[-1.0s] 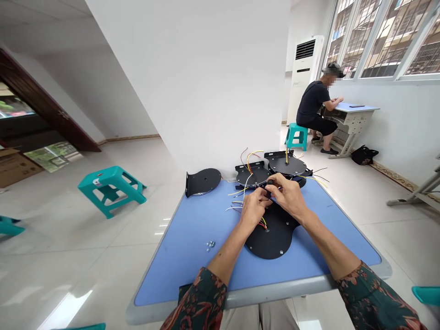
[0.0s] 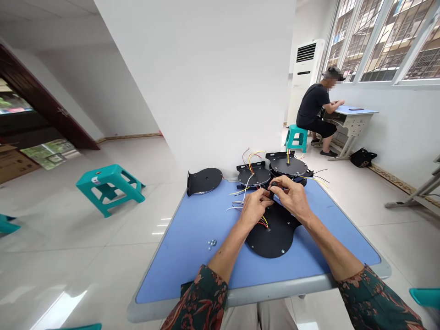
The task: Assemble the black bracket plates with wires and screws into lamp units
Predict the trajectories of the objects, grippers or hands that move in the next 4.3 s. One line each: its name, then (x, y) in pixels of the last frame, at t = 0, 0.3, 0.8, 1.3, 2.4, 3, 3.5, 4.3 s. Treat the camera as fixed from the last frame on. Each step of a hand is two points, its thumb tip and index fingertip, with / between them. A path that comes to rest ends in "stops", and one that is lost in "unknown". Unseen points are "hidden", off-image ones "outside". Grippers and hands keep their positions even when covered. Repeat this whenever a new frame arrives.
black-handled screwdriver: (271, 192) (270, 192) (269, 193) (269, 192) (270, 192) (269, 193) (273, 192) (295, 232)
left hand: (272, 203)/(271, 201) (271, 204)/(267, 205) (271, 203)/(268, 207) (270, 205)/(269, 202) (269, 205)/(268, 205) (270, 205)/(271, 200) (271, 205)/(273, 201) (242, 225)/(236, 216)
right hand: (271, 187)/(270, 187) (271, 187)/(265, 185) (270, 187)/(265, 187) (272, 187)/(266, 184) (268, 189)/(267, 187) (270, 187)/(266, 182) (273, 184)/(271, 182) (288, 236)/(291, 237)

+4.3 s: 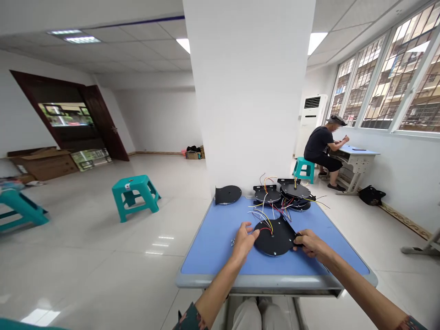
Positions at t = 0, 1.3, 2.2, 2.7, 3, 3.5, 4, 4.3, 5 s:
black bracket plate with coloured wires: (274, 237) (263, 190) stops
black round plate with gold rim: (228, 194) (228, 194) (227, 195) (235, 206) (243, 216) (275, 241) stops
black-handled screwdriver: (298, 240) (279, 200) (239, 208) (255, 221) (271, 235) (309, 264) stops
left hand: (258, 231)/(252, 224) (212, 249)/(217, 249) (220, 193)/(218, 196) unknown
right hand: (293, 243)/(295, 244) (270, 187)/(272, 189) (233, 194)/(233, 199) unknown

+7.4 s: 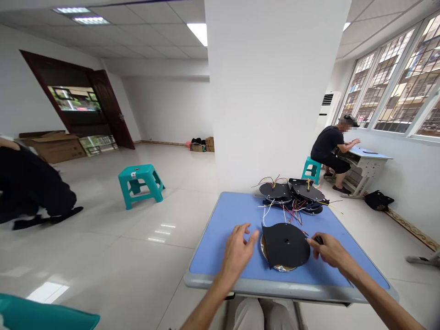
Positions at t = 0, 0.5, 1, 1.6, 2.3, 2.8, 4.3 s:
black bracket plate with coloured wires: (275, 191) (273, 190) (254, 187) (236, 209) (240, 210) stops
black-handled screwdriver: (320, 242) (295, 198) (279, 193) (255, 202) (273, 205) (272, 211) (268, 234)
small silver screw: hidden hidden hidden hidden (240, 240) (236, 229) (243, 231)
left hand: (256, 230)/(252, 224) (262, 189)/(262, 191) (243, 190)/(241, 191) (230, 219)/(227, 215) (238, 241)/(243, 239) (238, 230)/(237, 232) (246, 231)/(240, 233)
right hand: (305, 237)/(310, 245) (288, 193)/(287, 197) (274, 191)/(272, 197) (257, 204)/(255, 202) (262, 188)/(265, 195) (271, 202)/(270, 207) (274, 237)/(271, 234)

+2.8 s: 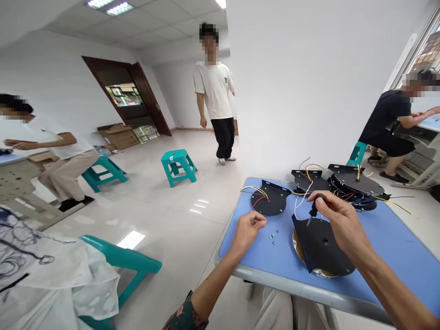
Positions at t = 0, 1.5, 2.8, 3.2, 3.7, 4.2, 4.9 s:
black-handled screwdriver: (314, 209) (311, 240) (272, 196) (271, 197) (273, 199) stops
small silver screw: (265, 221) (275, 227) (262, 208) stops
left hand: (267, 222)/(266, 224) (278, 226)/(271, 228) (261, 209)/(264, 212) (260, 209)/(264, 213) (258, 208)/(264, 211) stops
right hand: (314, 199)/(310, 203) (320, 246)/(315, 241) (271, 195)/(271, 196) (269, 196)/(268, 196) (271, 195)/(270, 196) (273, 198)/(273, 198) (275, 199)/(274, 198)

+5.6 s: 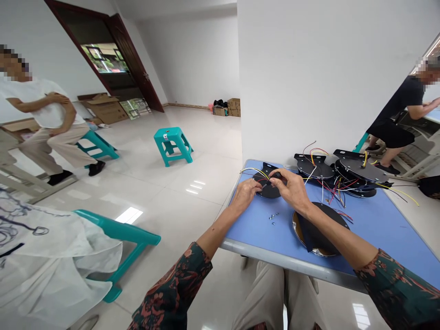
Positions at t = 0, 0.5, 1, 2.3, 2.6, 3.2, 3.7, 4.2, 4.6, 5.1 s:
right hand: (271, 179)/(268, 179) (270, 177)/(268, 177) (268, 175)/(267, 177) (268, 174)/(266, 175) (267, 175)/(265, 176) (265, 175)/(264, 177) (259, 175)/(264, 175) (263, 172)/(268, 174) (268, 172)/(267, 174) (267, 175)/(269, 175)

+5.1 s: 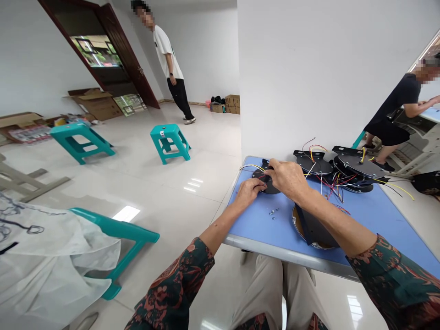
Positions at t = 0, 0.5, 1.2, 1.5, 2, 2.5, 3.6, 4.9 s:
black-handled screwdriver: (268, 173) (269, 173) (267, 171) (267, 171) (264, 172) (264, 175) (265, 172) (377, 216)
right hand: (267, 171)/(269, 171) (269, 170)/(270, 169) (265, 170)/(266, 169) (270, 171)/(266, 170) (262, 171)/(267, 172) (262, 176)/(260, 175) (265, 172)/(266, 173) (400, 209)/(390, 219)

